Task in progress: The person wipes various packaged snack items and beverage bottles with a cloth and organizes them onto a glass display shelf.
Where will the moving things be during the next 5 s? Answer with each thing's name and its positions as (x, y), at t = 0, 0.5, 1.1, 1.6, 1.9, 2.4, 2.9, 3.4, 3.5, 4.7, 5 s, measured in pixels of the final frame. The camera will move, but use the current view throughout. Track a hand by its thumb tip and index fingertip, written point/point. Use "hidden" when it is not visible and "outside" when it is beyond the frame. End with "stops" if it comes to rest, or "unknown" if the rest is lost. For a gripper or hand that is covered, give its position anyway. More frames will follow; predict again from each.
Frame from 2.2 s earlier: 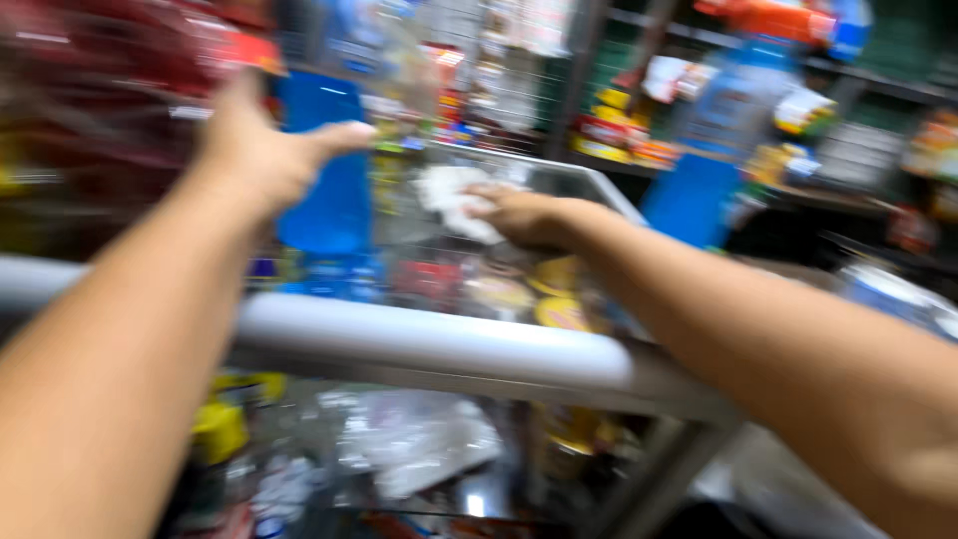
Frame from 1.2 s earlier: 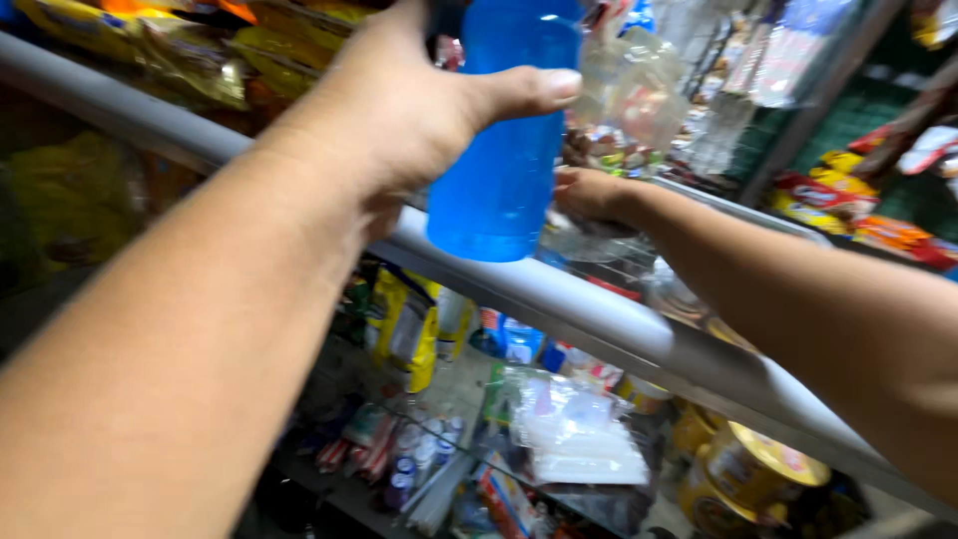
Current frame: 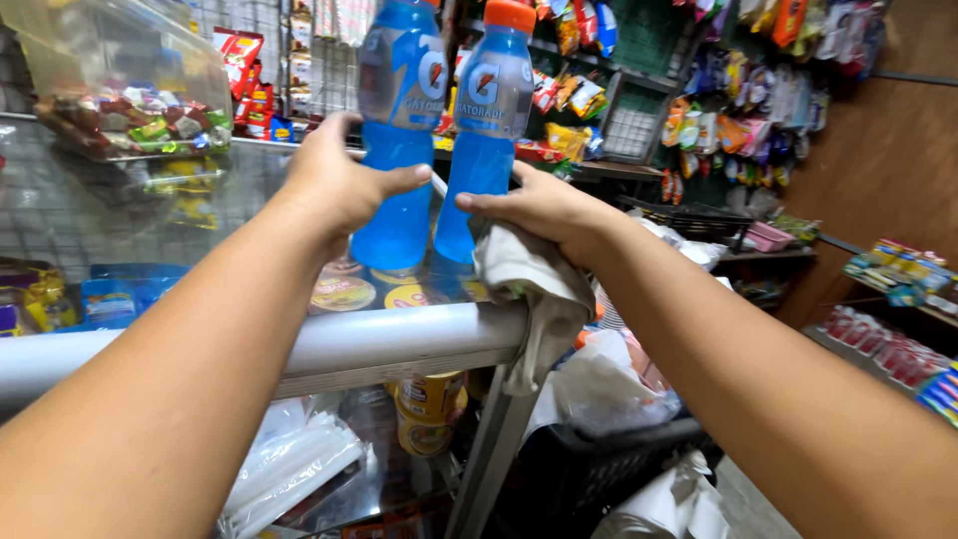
beige cleaning cloth: (536, 292) (528, 283) (560, 282) (612, 302) (259, 216) (30, 31) (95, 60) (131, 87) (133, 70) (438, 240) (408, 304)
blue Gatorade bottle: (398, 135) (412, 121) (433, 134) (390, 108) stops
blue Gatorade bottle: (485, 135) (487, 127) (510, 136) (430, 106) stops
left hand: (422, 180)/(366, 124) (427, 161)/(378, 108) (446, 180)/(385, 119) (315, 196)/(300, 117) outside outside outside outside outside outside outside
right hand: (462, 203)/(473, 184) (462, 198)/(469, 158) (490, 211)/(487, 176) (516, 234)/(502, 215) (191, 71)/(200, 84) outside outside outside outside (310, 13)/(322, 56) (272, 220)/(287, 229)

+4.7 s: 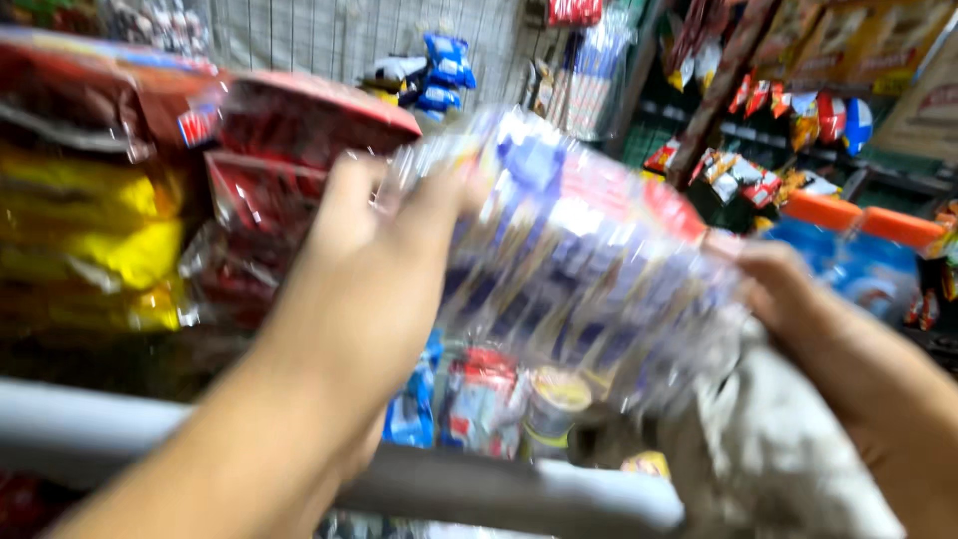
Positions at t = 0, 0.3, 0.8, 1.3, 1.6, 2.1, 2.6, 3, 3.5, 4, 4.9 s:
beige cleaning cloth: (763, 442) outside (480, 405) outside outside (549, 479) (423, 284) (450, 352) outside hidden outside
SkyFlakes cracker pack: (561, 262) (496, 420) (494, 520) (512, 468) (557, 341) (616, 410) stops
red Nissin wafer box: (314, 120) (314, 120) (314, 120) (314, 120) (314, 120) (314, 120) (311, 143) (396, 196) outside (438, 475) outside
left hand: (457, 185)/(440, 196) (385, 425)/(340, 413) (403, 486)/(413, 468) (407, 452)/(424, 443) (490, 310)/(499, 305) (382, 333)/(379, 319) (311, 349)/(319, 352) (255, 218)/(365, 261) (242, 392)/(433, 366) outside/(460, 473) outside/(533, 537)
right hand: (676, 221)/(644, 230) (650, 423)/(623, 404) (495, 391)/(414, 361) outside/(685, 538) (692, 515)/(613, 433) (525, 352)/(503, 337) (392, 171)/(410, 168) (484, 246)/(486, 232) outside/(721, 488) unknown

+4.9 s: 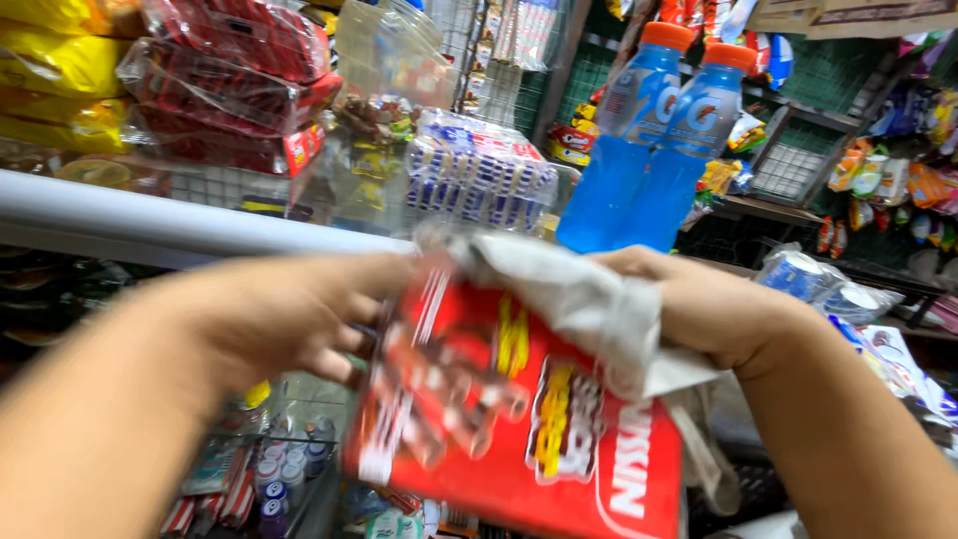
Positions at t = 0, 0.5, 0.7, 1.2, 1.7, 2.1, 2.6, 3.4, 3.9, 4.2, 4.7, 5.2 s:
beige cleaning cloth: (591, 307) (560, 249) (514, 175) (524, 172) (517, 174) (495, 160) (371, 181) outside (409, 192) (456, 216) (501, 208) (509, 219)
red Nissin wafer box: (516, 412) (398, 182) (445, 96) (504, 86) (511, 99) (516, 117) stops
red Nissin wafer box: (239, 33) (239, 33) (239, 33) (239, 33) (239, 33) (261, 9) (259, 17) (212, 184) (196, 172) (376, 66) (471, 2) (517, 69)
left hand: (402, 223)/(421, 265) (284, 85)/(357, 137) (288, 71)/(324, 159) (466, 34)/(416, 75) (486, 93)/(446, 108) (349, 35)/(323, 8) (334, 60)/outside (240, 263)/outside (219, 201)/(82, 118) (291, 86)/(232, 61) outside (465, 18)/(491, 41)
right hand: (575, 290)/(550, 291) (565, 208)/(515, 205) (531, 184)/(469, 188) (553, 147)/(504, 166) (548, 149)/(503, 173) (508, 151)/(479, 169) (376, 236)/(401, 158) (118, 176)/(53, 142) (431, 148)/(407, 156) (455, 83)/(409, 109) (529, 142)/(493, 153) (514, 170)/(498, 179)

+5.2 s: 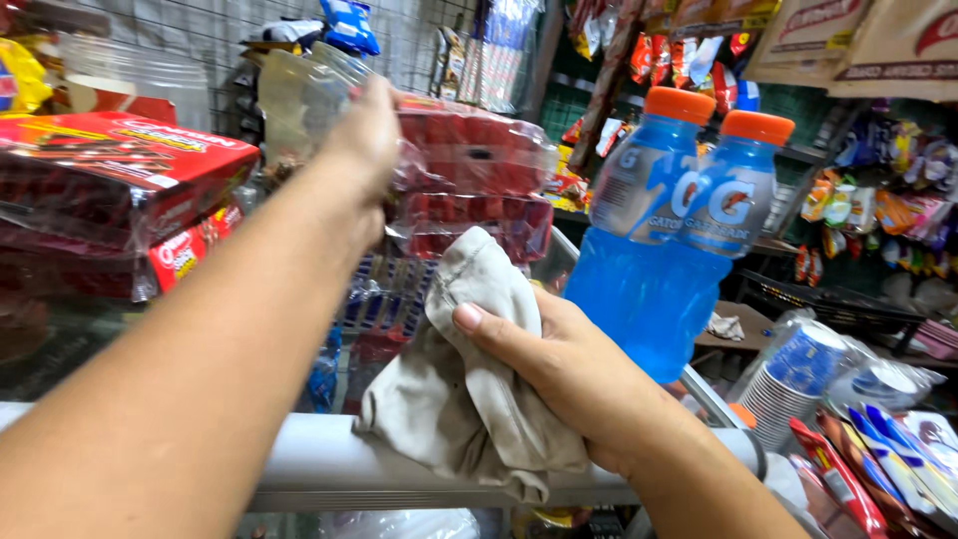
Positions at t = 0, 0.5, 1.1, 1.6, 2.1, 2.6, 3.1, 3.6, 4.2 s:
beige cleaning cloth: (464, 374) (472, 384) (463, 396) (229, 282) (307, 276) (46, 297) (316, 394) (266, 220) (140, 401)
SkyFlakes cracker pack: (386, 292) (374, 282) (520, 276) (476, 268) stops
red Nissin wafer box: (464, 147) (492, 139) stops
red Nissin wafer box: (120, 172) (120, 172) (120, 172) (114, 204) (94, 266) (69, 360) outside outside hidden
left hand: (390, 86)/(429, 111) (330, 160)/(361, 192) (475, 255)/(447, 233) outside outside outside/(7, 294) outside unknown
right hand: (463, 311)/(447, 306) (469, 339)/(456, 317) (459, 374)/(438, 333) (234, 216)/(221, 243) (280, 224)/(259, 258) (99, 400)/(112, 353) (269, 415)/(303, 399) (268, 250)/(281, 233) (168, 467)/(152, 416)

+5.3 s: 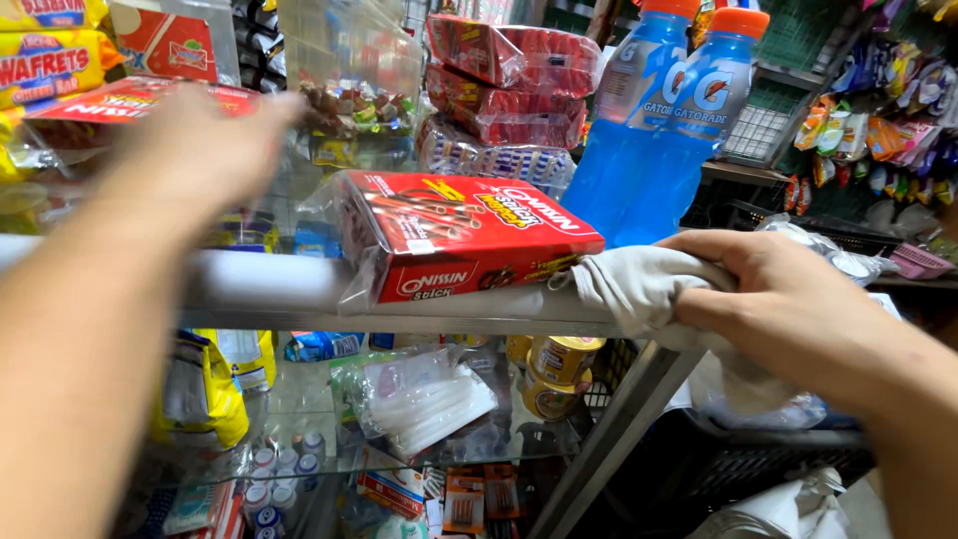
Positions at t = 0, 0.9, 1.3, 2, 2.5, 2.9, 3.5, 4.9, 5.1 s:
beige cleaning cloth: (659, 299) (746, 151) (524, 176) (123, 124) (305, 150) hidden hidden (234, 328) outside
red Nissin wafer box: (127, 108) (243, 184) (226, 214) outside outside outside outside outside outside
left hand: (299, 116)/(217, 120) (176, 198)/(155, 219) (163, 183)/(159, 211) outside outside outside outside unknown
right hand: (674, 303)/(649, 277) (747, 178)/(706, 128) (567, 203)/(511, 121) (129, 114)/(102, 34) (318, 168)/(337, 167) (290, 116)/(300, 118) (242, 153)/(252, 163) (175, 284)/(165, 247) outside

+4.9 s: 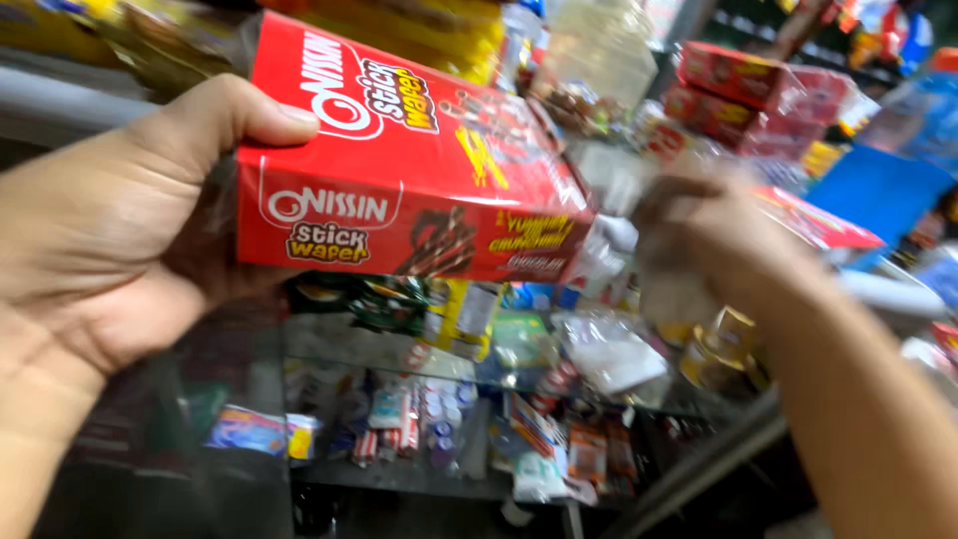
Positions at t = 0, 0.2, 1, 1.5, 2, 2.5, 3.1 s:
beige cleaning cloth: (674, 255) (446, 172) (803, 462) (550, 393) (787, 349) outside hidden
red Nissin wafer box: (412, 165) (449, 292) (617, 481) (614, 435) (689, 460) (754, 289) outside
left hand: (302, 112)/(325, 112) (461, 183)/(470, 180) (582, 329)/(593, 342) (602, 355)/(659, 347) (616, 364)/(603, 372) (664, 209)/(680, 204) (815, 322)/(814, 366)
right hand: (638, 220)/(619, 194) (547, 141)/(503, 131) (869, 322)/(772, 321) (581, 326)/(561, 297) (749, 292)/(692, 311) (943, 377)/(843, 353) (871, 322)/(824, 306)

